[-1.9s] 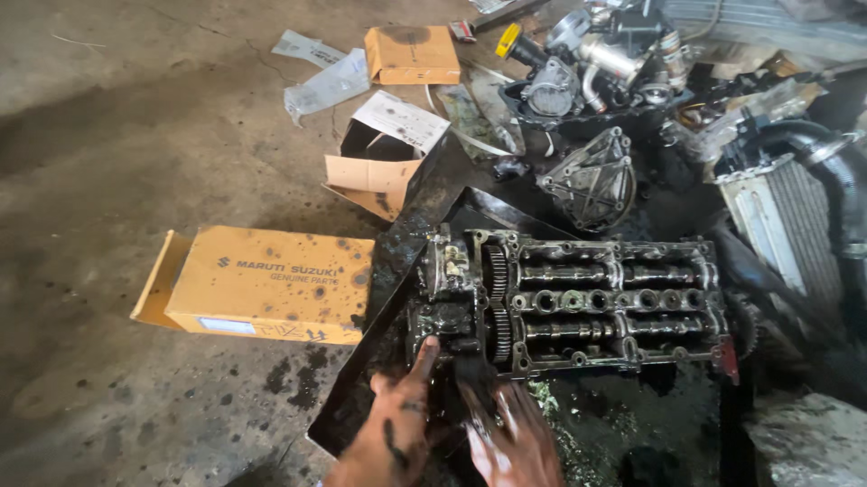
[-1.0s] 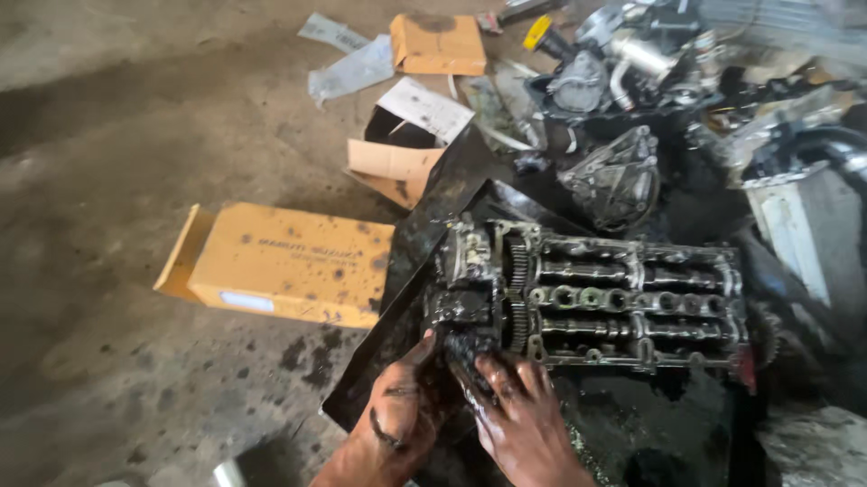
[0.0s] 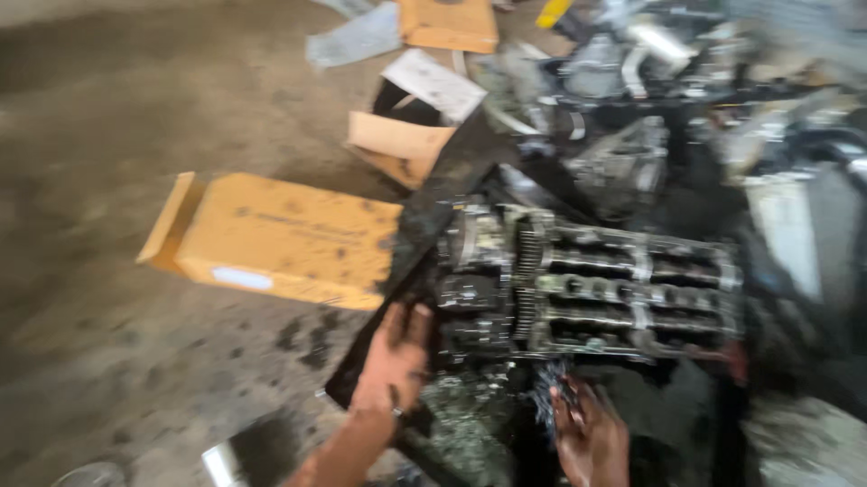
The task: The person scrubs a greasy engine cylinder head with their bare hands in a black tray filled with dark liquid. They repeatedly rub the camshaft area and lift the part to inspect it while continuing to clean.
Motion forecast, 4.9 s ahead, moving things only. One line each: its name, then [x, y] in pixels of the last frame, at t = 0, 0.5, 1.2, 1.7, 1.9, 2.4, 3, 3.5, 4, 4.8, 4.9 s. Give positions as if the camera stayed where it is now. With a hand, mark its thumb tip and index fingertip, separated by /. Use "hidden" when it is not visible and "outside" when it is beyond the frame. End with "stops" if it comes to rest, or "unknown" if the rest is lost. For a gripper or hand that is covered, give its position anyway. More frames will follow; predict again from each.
dark oily cleaning rag: [550, 392] [575, 374] [619, 341] [626, 301] [604, 288] [558, 332] [576, 319] [557, 330] [572, 361] [577, 357] [568, 359]
left hand: [421, 316]/[401, 311] [552, 333]/[547, 262] [553, 325]/[542, 252] [553, 324]/[550, 252] [552, 321]/[556, 264] [550, 312]/[545, 267] [536, 302]/[548, 266] [533, 311]/[543, 273] [532, 323]/[546, 274] [539, 314]/[547, 276] [540, 313]/[548, 276]
right hand: [555, 403]/[558, 390] [551, 375]/[553, 364] [631, 359]/[629, 313] [658, 325]/[655, 294] [614, 302]/[615, 284] [540, 358]/[549, 321] [567, 380]/[566, 329] [548, 382]/[554, 342] [591, 409]/[571, 340] [572, 388]/[579, 328] [564, 403]/[579, 334]

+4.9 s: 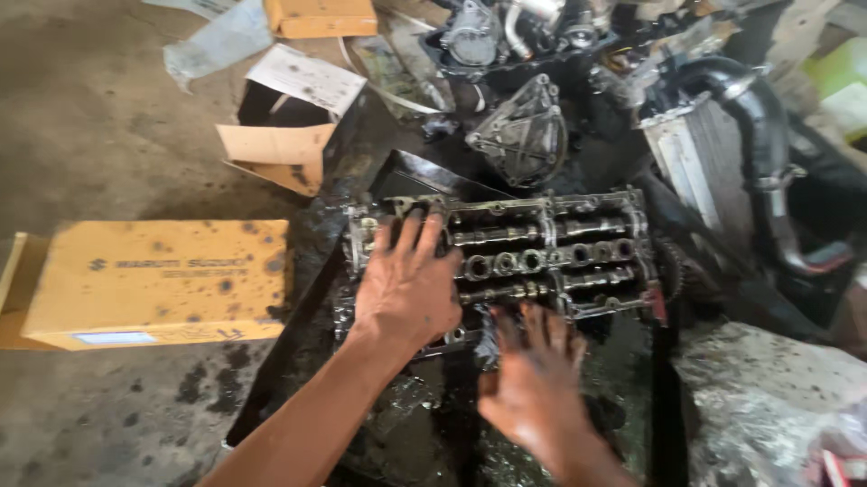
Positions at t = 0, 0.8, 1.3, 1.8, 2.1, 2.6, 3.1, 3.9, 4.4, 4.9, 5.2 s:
dark oily cleaning rag: [492, 338] [498, 336] [495, 334] [525, 329] [524, 322] [518, 321] [556, 322] [601, 323] [593, 321] [621, 323] [607, 315]
left hand: [449, 301]/[454, 259] [447, 309]/[450, 259] [444, 309]/[453, 257] [443, 307]/[450, 253] [442, 306]/[449, 257] [440, 303]/[445, 256] [446, 297]/[454, 252] [449, 290]/[454, 255] [448, 287]/[455, 254] [454, 277]/[457, 253] [453, 274]/[458, 249]
right hand: [494, 384]/[499, 310] [505, 386]/[481, 318] [514, 352]/[497, 320] [566, 331]/[551, 308] [539, 359]/[526, 307] [537, 347]/[542, 301] [604, 328]/[592, 309] [607, 355]/[593, 297] [606, 347]/[595, 307] [638, 339]/[629, 292] [632, 328]/[623, 294]

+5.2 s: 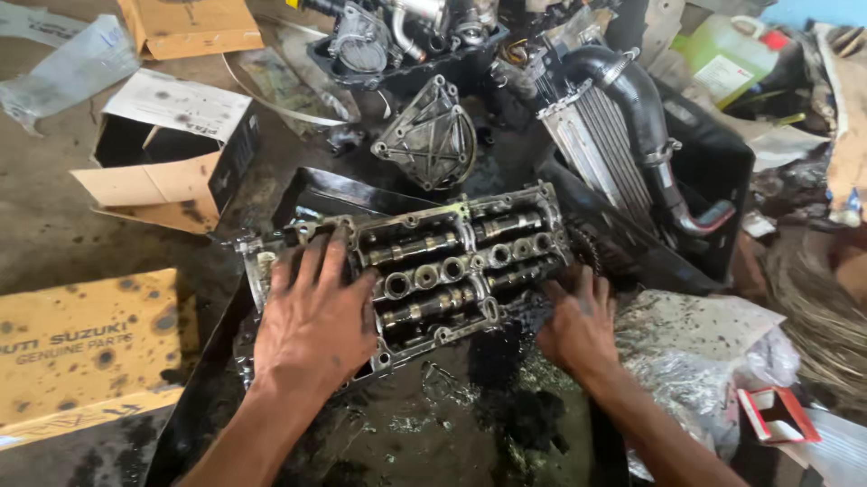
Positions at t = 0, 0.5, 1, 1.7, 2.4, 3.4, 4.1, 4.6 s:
dark oily cleaning rag: [536, 307] [538, 310] [481, 288] [373, 247] [419, 287] [424, 282] [420, 290] [418, 296]
left hand: [367, 303]/[373, 274] [366, 309]/[375, 272] [358, 312]/[366, 277] [360, 323]/[352, 257] [366, 330]/[341, 247] [370, 313]/[356, 230] [299, 336]/[294, 282] [371, 329]/[354, 247]
right hand: [560, 316]/[548, 285] [559, 323]/[556, 290] [443, 341]/[446, 316] [391, 268]/[369, 231] [435, 297]/[420, 246] [430, 279]/[438, 228] [394, 281]/[398, 263] [425, 247]/[445, 233]

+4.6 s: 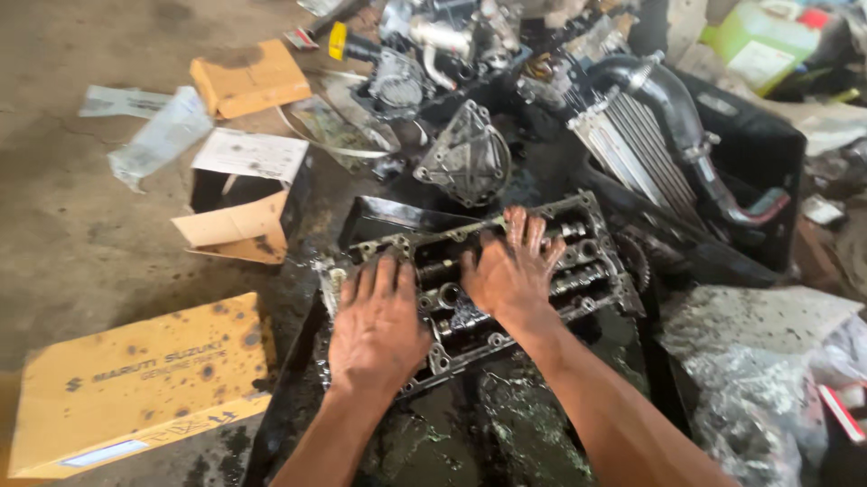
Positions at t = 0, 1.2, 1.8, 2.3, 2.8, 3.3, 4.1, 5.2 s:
dark oily cleaning rag: [465, 300] [543, 334] [555, 320] [515, 343] [535, 352] [567, 354] [542, 231] [585, 234]
left hand: [424, 330]/[405, 256] [425, 331]/[409, 254] [421, 331]/[407, 254] [422, 331]/[408, 253] [416, 317]/[406, 251] [418, 313]/[409, 254] [422, 313]/[412, 254] [426, 311]/[413, 256]
right hand: [469, 254]/[487, 240] [580, 367]/[575, 327] [661, 357]/[637, 343] [495, 360]/[491, 345] [529, 359]/[531, 348] [582, 362]/[575, 347] [557, 257]/[542, 253] [598, 256]/[602, 266]

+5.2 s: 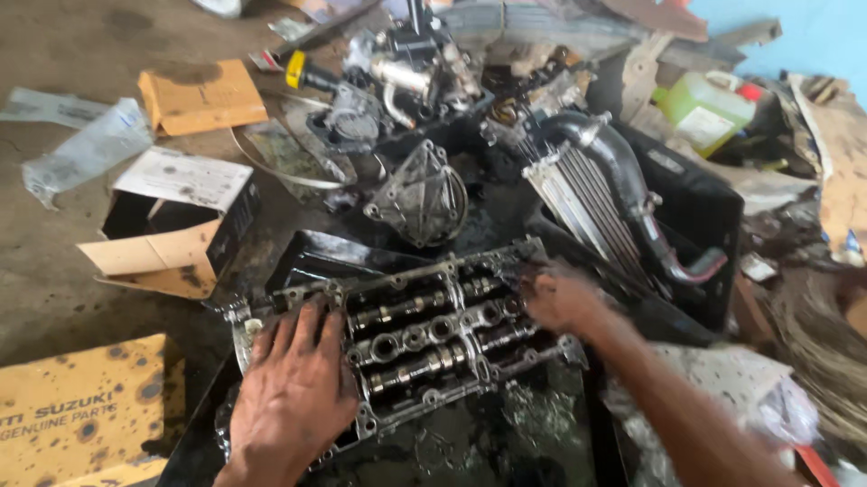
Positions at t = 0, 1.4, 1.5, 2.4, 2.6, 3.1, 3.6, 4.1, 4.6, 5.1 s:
dark oily cleaning rag: [522, 275] [467, 409] [467, 409] [397, 418] [444, 409] [433, 334] [373, 378] [338, 343] [313, 314] [333, 293]
left hand: [340, 366]/[330, 302] [357, 378]/[335, 303] [359, 374]/[345, 302] [267, 379]/[282, 302] [307, 385]/[300, 310] [320, 380]/[313, 316] [300, 372]/[302, 315] [299, 369]/[290, 315] [302, 351]/[264, 301] [303, 358]/[280, 294]
right hand: [532, 298]/[537, 306] [525, 393]/[510, 389] [488, 395]/[492, 379] [419, 418]/[425, 390] [475, 397]/[471, 371] [447, 344]/[446, 323] [364, 384]/[356, 360] [330, 354]/[340, 331] [326, 324]/[309, 303] [357, 298]/[333, 275]

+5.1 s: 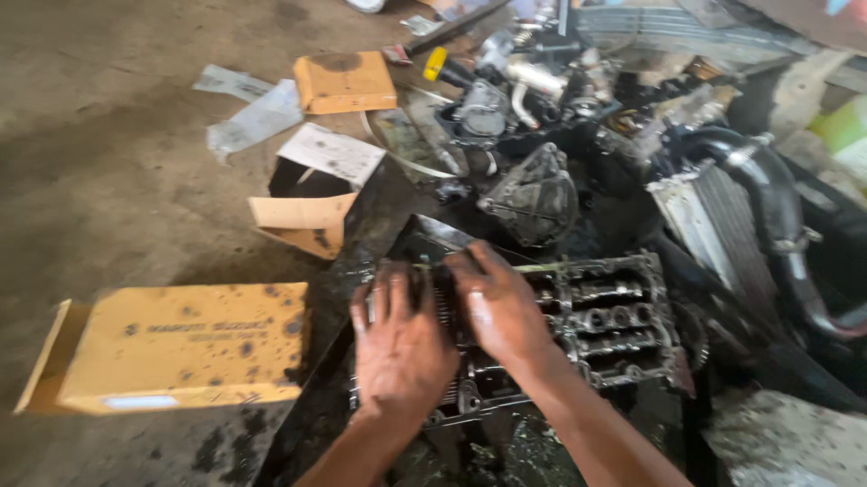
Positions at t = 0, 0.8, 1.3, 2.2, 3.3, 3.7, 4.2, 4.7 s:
dark oily cleaning rag: [454, 277] [561, 408] [522, 408] [657, 324] [538, 420] [673, 284] [674, 298] [629, 263]
left hand: [431, 329]/[418, 268] [481, 354]/[453, 275] [484, 398]/[456, 271] [485, 395]/[458, 273] [485, 389]/[459, 272] [491, 386]/[462, 273] [489, 387]/[463, 274] [485, 357]/[450, 268]
right hand: [474, 286]/[457, 260] [574, 435]/[566, 404] [537, 440]/[522, 393] [639, 347]/[625, 327] [548, 435]/[534, 409] [673, 298]/[670, 269] [662, 312]/[668, 286] [622, 276]/[623, 265]

